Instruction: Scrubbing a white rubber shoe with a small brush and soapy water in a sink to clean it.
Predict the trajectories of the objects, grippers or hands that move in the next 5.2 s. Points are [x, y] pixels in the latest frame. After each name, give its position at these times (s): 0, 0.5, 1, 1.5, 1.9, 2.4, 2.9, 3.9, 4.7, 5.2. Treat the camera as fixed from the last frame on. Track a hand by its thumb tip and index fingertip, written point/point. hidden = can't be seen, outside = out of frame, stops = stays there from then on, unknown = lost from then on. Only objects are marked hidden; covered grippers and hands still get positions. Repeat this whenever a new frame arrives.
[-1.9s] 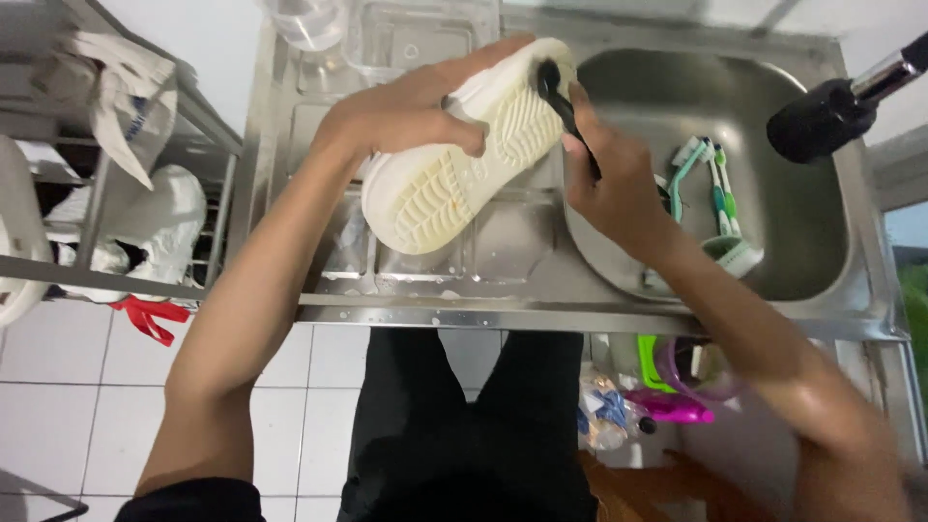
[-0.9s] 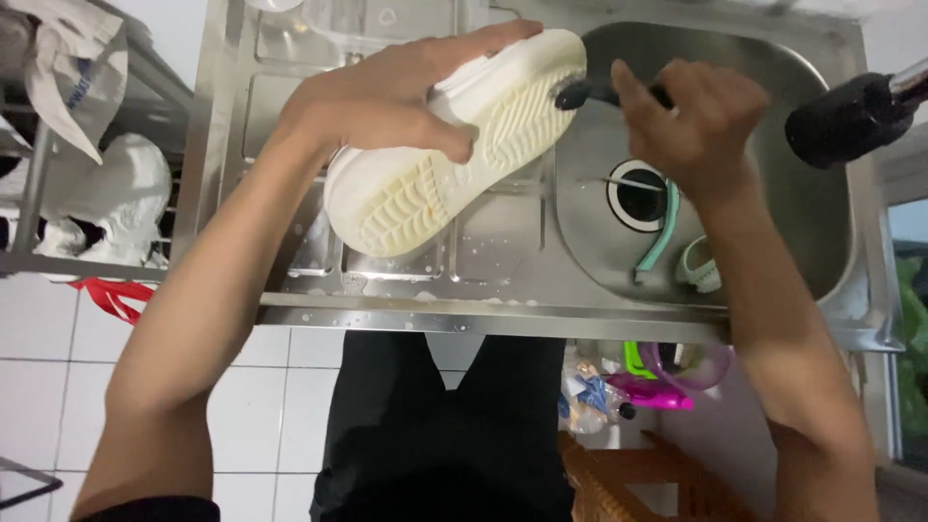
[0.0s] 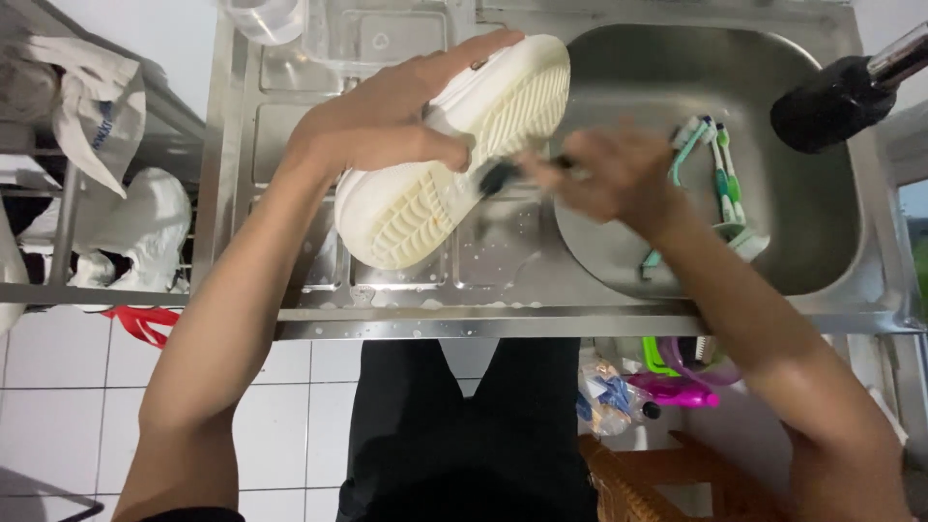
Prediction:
white rubber clog: [452, 154] [453, 148] [457, 154] [455, 152] [465, 150] [475, 174] [486, 184] [484, 151] [473, 155] [471, 129]
small black scrub brush: [548, 165] [581, 136] [535, 180] [555, 152] [609, 101] [628, 91] [658, 90] [640, 80] [565, 163] [558, 157]
left hand: [459, 161]/[519, 32] [464, 157]/[512, 28] [501, 114]/[528, 43] [490, 112]/[523, 37] [510, 190]/[521, 28] [520, 217]/[547, 95] [503, 220]/[536, 116] [478, 237]/[534, 131] [488, 145]/[488, 79] [491, 103]/[491, 41]
right hand: [546, 156]/[526, 150] [561, 132]/[576, 139] [507, 191]/[510, 169] [552, 134]/[542, 133] [611, 93]/[585, 82] [652, 71]/[640, 94] [677, 67]/[678, 93] [646, 74]/[650, 109] [579, 147]/[596, 150] [542, 176]/[577, 165]

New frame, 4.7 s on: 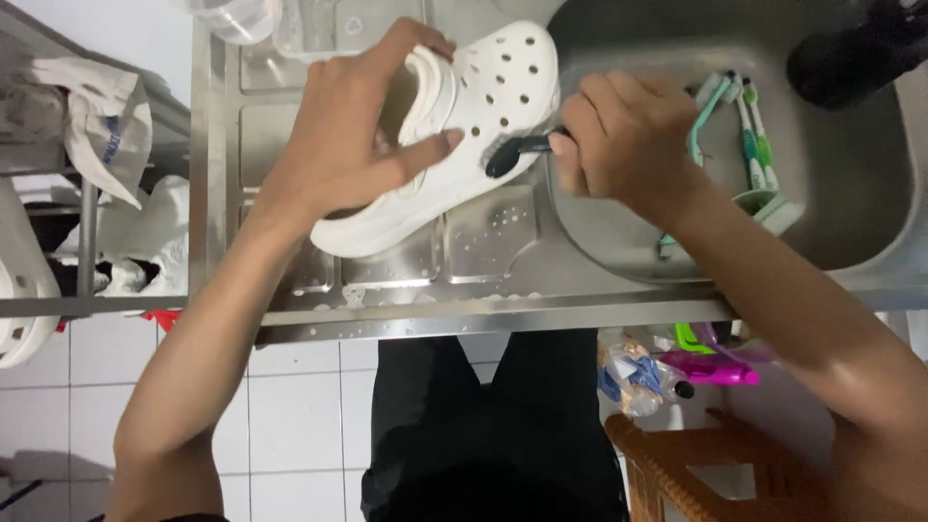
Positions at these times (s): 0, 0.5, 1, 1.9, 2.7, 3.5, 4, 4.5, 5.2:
white rubber clog: [442, 145] [441, 117] [432, 113] [504, 263] [445, 196] [379, 123] [373, 129] [416, 125] [440, 102]
small black scrub brush: [557, 142] [545, 137] [608, 95] [639, 52] [603, 114] [497, 128] [524, 113] [570, 89] [564, 77]
left hand: [458, 133]/[449, 60] [458, 85]/[452, 16] [470, 85]/[445, 43] [446, 301]/[517, 198] [483, 188]/[469, 128] [399, 104]/[380, 35] [390, 116]/[386, 57] [466, 107]/[429, 36] [422, 32]/outside
right hand: [569, 124]/[592, 125] [528, 160]/[570, 143] [614, 91]/[634, 105] [651, 30]/[664, 75] [623, 85]/[641, 117] [502, 107]/[519, 104] [530, 102]/[550, 107] [587, 74]/[600, 83] [570, 57]/[581, 74]

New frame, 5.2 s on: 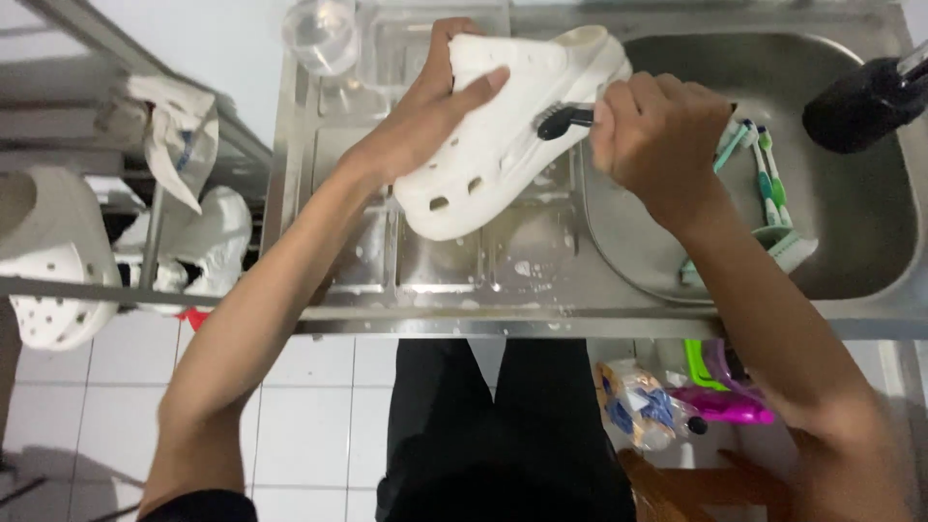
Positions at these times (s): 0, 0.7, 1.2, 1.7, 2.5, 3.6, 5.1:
small black scrub brush: [606, 116] [617, 87] [635, 70] [627, 81] [612, 123] [617, 111] [648, 80]
left hand: [501, 74]/[484, 44] [505, 128]/[491, 34] [503, 133]/[499, 42] [513, 127]/[501, 32] [503, 130]/[502, 48] [508, 131]/[509, 48] [510, 146]/[516, 55]
right hand: [613, 100]/[621, 115] [610, 68]/[621, 106] [623, 51]/[616, 80] [609, 75]/[620, 100] [617, 93]/[620, 131] [611, 96]/[621, 136] [631, 73]/[642, 102]

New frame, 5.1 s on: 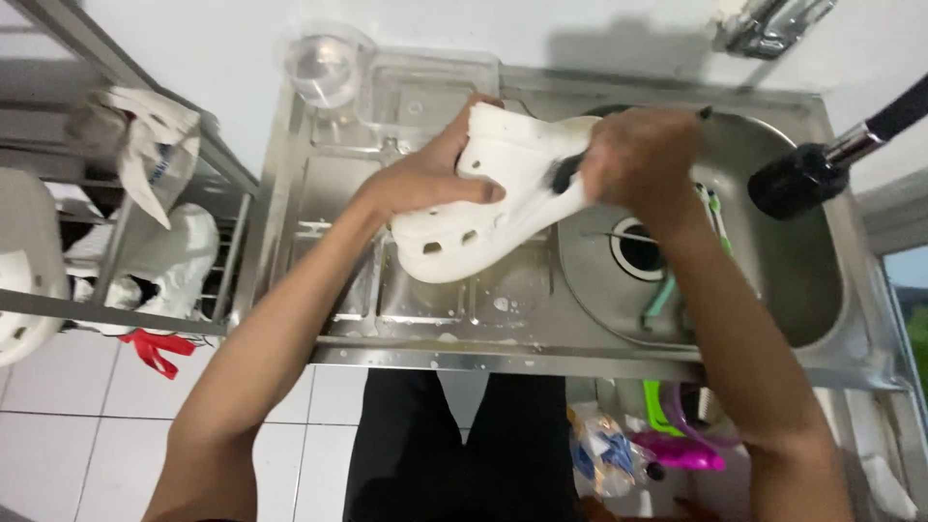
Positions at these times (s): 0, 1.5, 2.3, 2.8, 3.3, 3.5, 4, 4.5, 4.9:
white rubber clog: [496, 191] [495, 184] [496, 180] [496, 179] [494, 179] [482, 172] [475, 178] stops
small black scrub brush: [618, 149] [594, 157] [601, 137] [602, 163] [600, 167] [582, 174] [560, 193] [570, 191] [564, 201]
left hand: [498, 196]/[506, 117] [500, 191]/[506, 125] [494, 179]/[503, 117] [495, 182]/[502, 121] [483, 183]/[494, 107] [473, 182]/[477, 107] [465, 194]/[477, 114] [471, 207]/[481, 127] [472, 214]/[486, 132]
right hand: [604, 143]/[612, 167] [578, 157]/[587, 142] [602, 140]/[600, 130] [597, 168]/[606, 163] [593, 174]/[627, 178] [584, 183]/[593, 181] [563, 198]/[571, 196] [564, 201]/[599, 200] [563, 207]/[580, 207]

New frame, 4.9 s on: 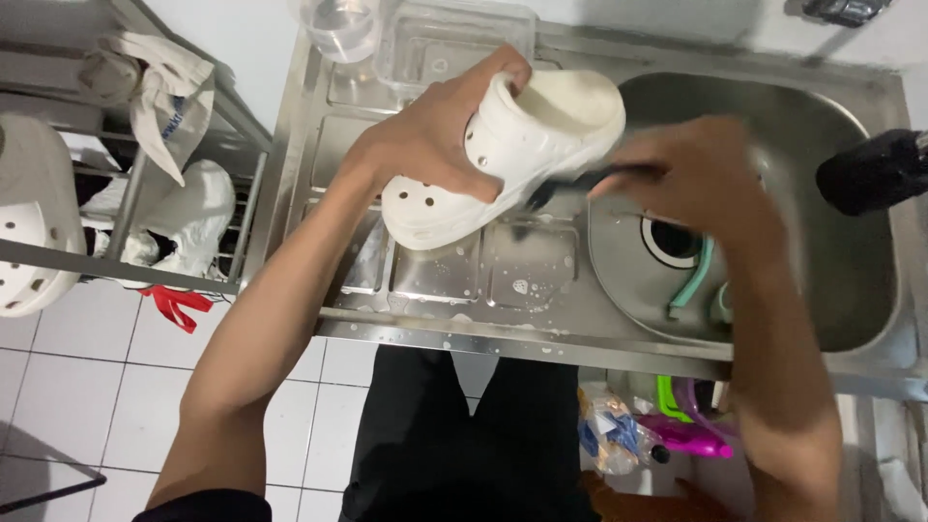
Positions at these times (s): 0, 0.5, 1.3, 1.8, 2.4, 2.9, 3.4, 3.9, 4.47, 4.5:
small black scrub brush: [596, 178] [601, 164] [572, 184] [595, 162] [595, 163] [613, 156] [579, 179] [564, 177] [548, 202] [551, 200]
left hand: [494, 189]/[515, 96] [490, 156]/[509, 73] [487, 164]/[511, 82] [487, 163]/[509, 80] [485, 169]/[506, 84] [488, 164]/[510, 83] [497, 153]/[514, 73] [501, 138]/[510, 72] [513, 165]/[519, 91] [514, 166]/[521, 90]
right hand: [594, 184]/[613, 185] [601, 168]/[622, 173] [584, 184]/[584, 177] [592, 177]/[606, 175] [595, 180]/[611, 176] [597, 174]/[607, 167] [571, 191]/[578, 187] [557, 189]/[582, 195] [551, 208]/[571, 214] [556, 206]/[576, 212]

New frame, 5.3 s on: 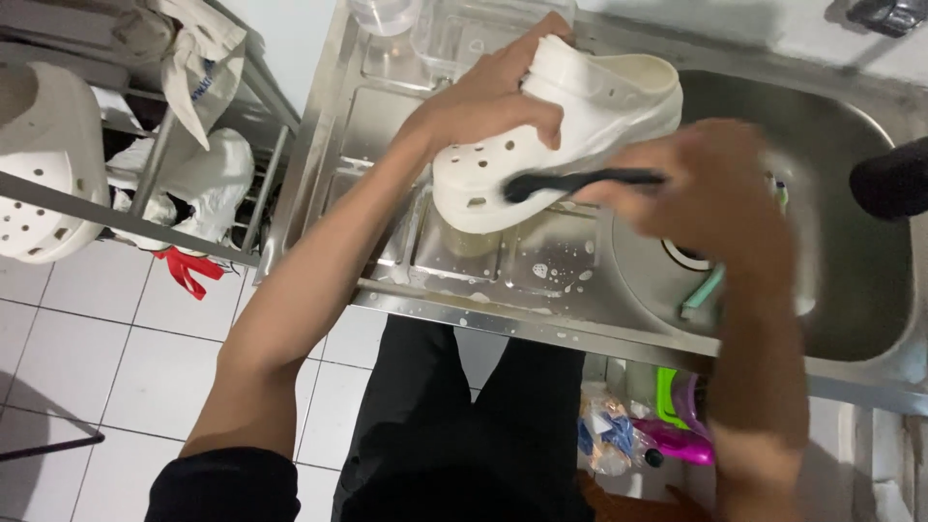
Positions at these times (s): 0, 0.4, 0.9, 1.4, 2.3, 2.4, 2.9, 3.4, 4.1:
small black scrub brush: [583, 181] [573, 192] [568, 183] [572, 197] [581, 204] [566, 205] [599, 194] [628, 178] [609, 186]
left hand: [554, 138]/[560, 68] [556, 145]/[566, 71] [557, 136]/[571, 63] [569, 156]/[576, 71] [571, 160]/[586, 70] [569, 159]/[586, 70] [571, 165]/[589, 75] [569, 172]/[591, 80] [606, 161]/[599, 78]
right hand: [590, 189]/[622, 209] [580, 199]/[592, 193] [568, 193]/[601, 179] [568, 209]/[615, 193] [580, 212]/[619, 207] [564, 215]/[600, 195] [589, 199]/[633, 207] [621, 196]/[634, 178] [603, 206]/[616, 188]

